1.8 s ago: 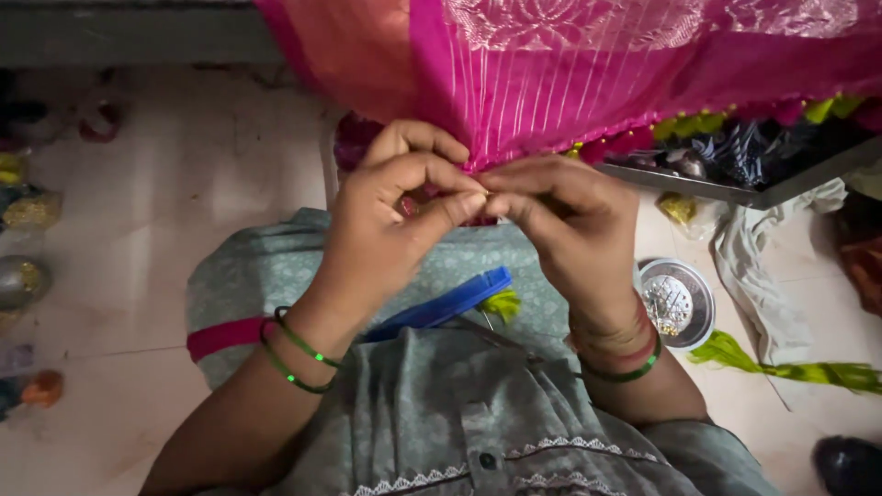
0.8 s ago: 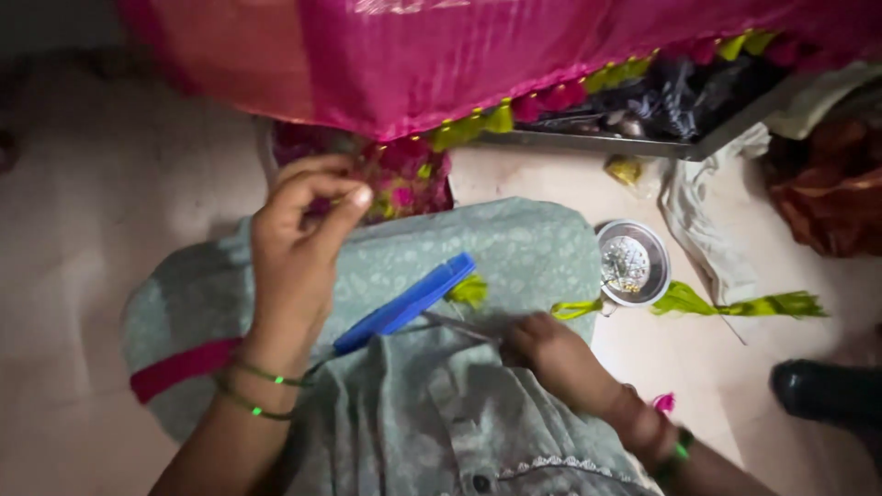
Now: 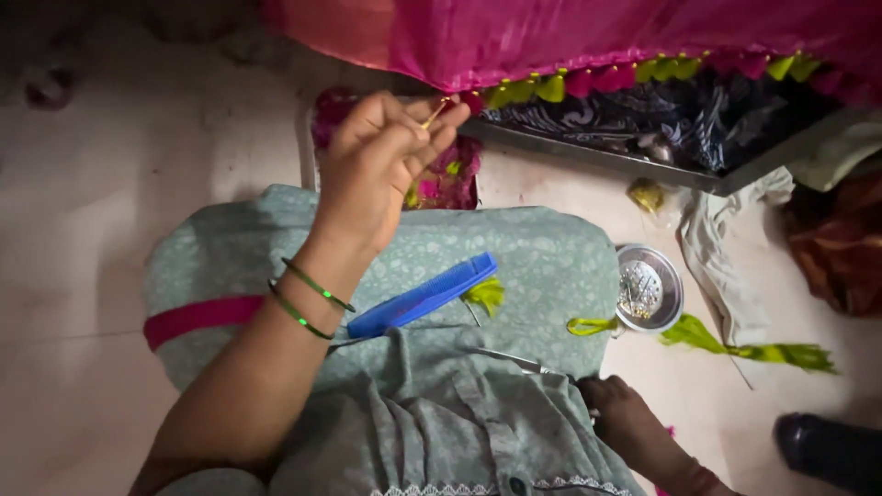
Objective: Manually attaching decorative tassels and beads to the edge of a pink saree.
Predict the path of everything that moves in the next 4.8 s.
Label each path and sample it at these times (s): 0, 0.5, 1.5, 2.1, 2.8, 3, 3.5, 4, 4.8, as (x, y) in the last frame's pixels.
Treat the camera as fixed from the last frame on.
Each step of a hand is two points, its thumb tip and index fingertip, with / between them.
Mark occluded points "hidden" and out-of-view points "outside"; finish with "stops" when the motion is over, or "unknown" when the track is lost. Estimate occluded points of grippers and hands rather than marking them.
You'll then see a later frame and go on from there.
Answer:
large black-handled scissors: (540, 369) (573, 269) (597, 191) (578, 150) (582, 158) (573, 162) (520, 319) (502, 324) (502, 324)
pink saree with tassels: (551, 34) (562, 20) (547, 23) (547, 23) (547, 23) (547, 23) (547, 23) (547, 23) (565, 22)
blue plastic comb: (423, 296) (423, 296) (423, 296) (423, 296) (423, 296) (423, 296) (423, 296) (465, 294) (436, 319)
sewing needle with gold thread: (430, 120) (439, 105) (433, 121) (419, 142) (423, 156) (419, 155) hidden hidden hidden
left hand: (417, 128)/(412, 133) (427, 112)/(418, 117) (435, 145)/(441, 137) (411, 161)/(410, 159) (412, 175)/(411, 167) (407, 177)/(405, 170) (399, 236)/(408, 228) (468, 277)/(471, 258) (433, 260)/(434, 250)
right hand: (589, 418)/(569, 390) (607, 345)/(598, 336) (612, 272)/(643, 233) (647, 221)/(684, 185) (657, 217)/(690, 185) (654, 211)/(674, 194) (574, 336)/(547, 302) (544, 275)/(530, 260) (592, 272)/(594, 263)

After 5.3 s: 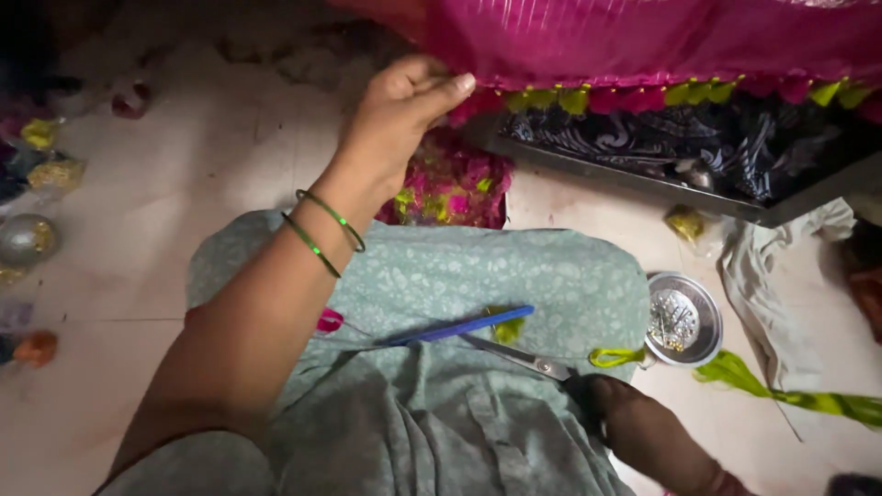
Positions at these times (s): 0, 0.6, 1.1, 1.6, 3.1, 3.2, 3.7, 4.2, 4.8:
large black-handled scissors: (546, 366) (652, 254) (624, 193) (576, 166) (521, 377) (521, 377) (552, 401) (609, 326) (691, 218)
pink saree with tassels: (606, 39) (597, 47) (594, 43) (596, 47) (603, 58) (606, 45) (592, 51) (596, 44) (711, 19)
left hand: (464, 89)/(462, 76) (478, 99)/(467, 75) (477, 135)/(491, 141) (471, 150)/(483, 158) (486, 109)/(483, 109) (492, 107)/(479, 127) (516, 101)/(524, 111) (419, 130)/(420, 100) (558, 96)/(597, 74)
right hand: (597, 417)/(587, 388) (665, 342)/(677, 314) (641, 279)/(671, 230) (634, 238)/(646, 205) (497, 352)/(491, 340) (525, 369)/(521, 355) (592, 425)/(577, 400) (622, 387)/(620, 364) (631, 296)/(654, 287)

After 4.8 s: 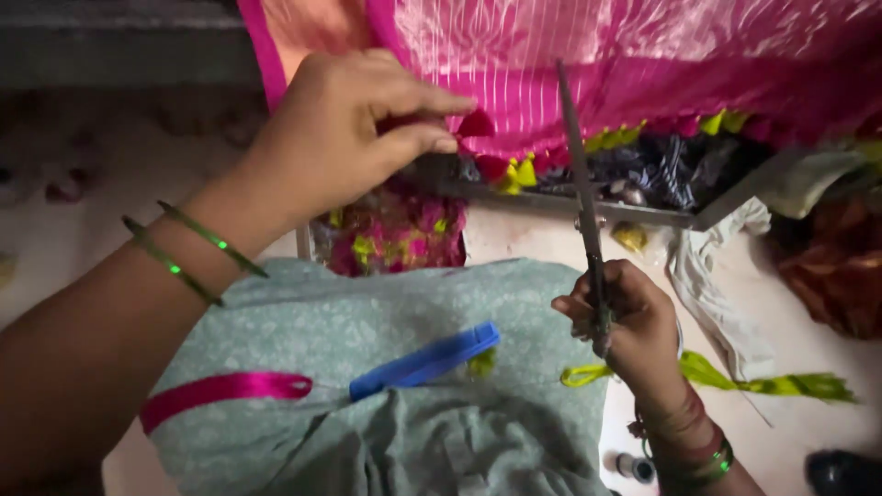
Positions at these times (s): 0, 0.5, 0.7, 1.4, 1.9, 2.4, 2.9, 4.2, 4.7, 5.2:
large black-handled scissors: (590, 227) (573, 225) (561, 222) (552, 228) (611, 241) (634, 254) (520, 390) hidden (544, 413) (544, 413)
pink saree with tassels: (551, 66) (581, 49) (579, 48) (557, 53) (550, 64) (513, 107) (474, 101) (516, 52) hidden hidden
left hand: (437, 143)/(464, 121) (482, 104)/(484, 100) (475, 112)/(478, 112) (457, 125)/(461, 119) (450, 155)/(464, 113) (415, 184)/(419, 187) (375, 252)/(387, 250) unknown
right hand: (565, 307)/(584, 295) (560, 317)/(594, 288) (549, 313)/(583, 284) (541, 314)/(573, 285) (584, 317)/(607, 300) (594, 318)/(615, 308) (562, 427)/(557, 405) outside unknown

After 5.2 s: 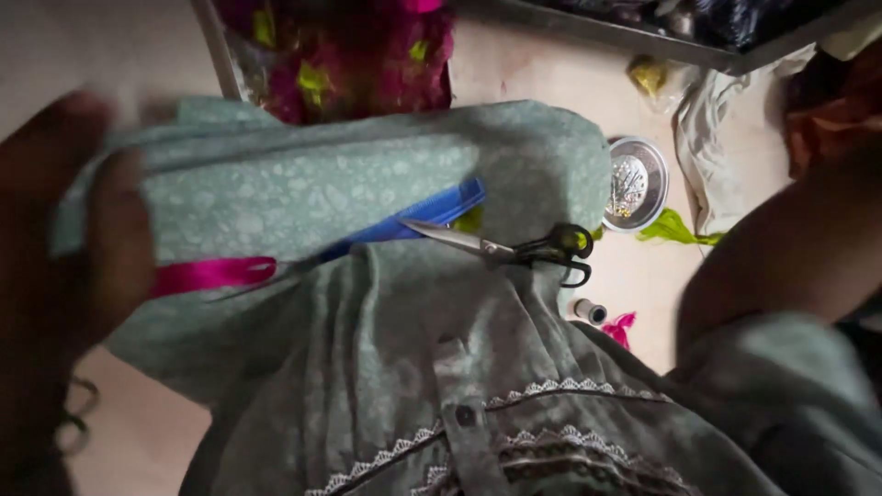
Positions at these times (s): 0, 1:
large black-handled scissors: (496, 249) (481, 292)
blue plastic comb: (407, 220) (413, 258)
left hand: (126, 203)/(93, 133) (432, 266)/(421, 234)
right hand: (852, 78)/(860, 65) (540, 331)/(537, 324)

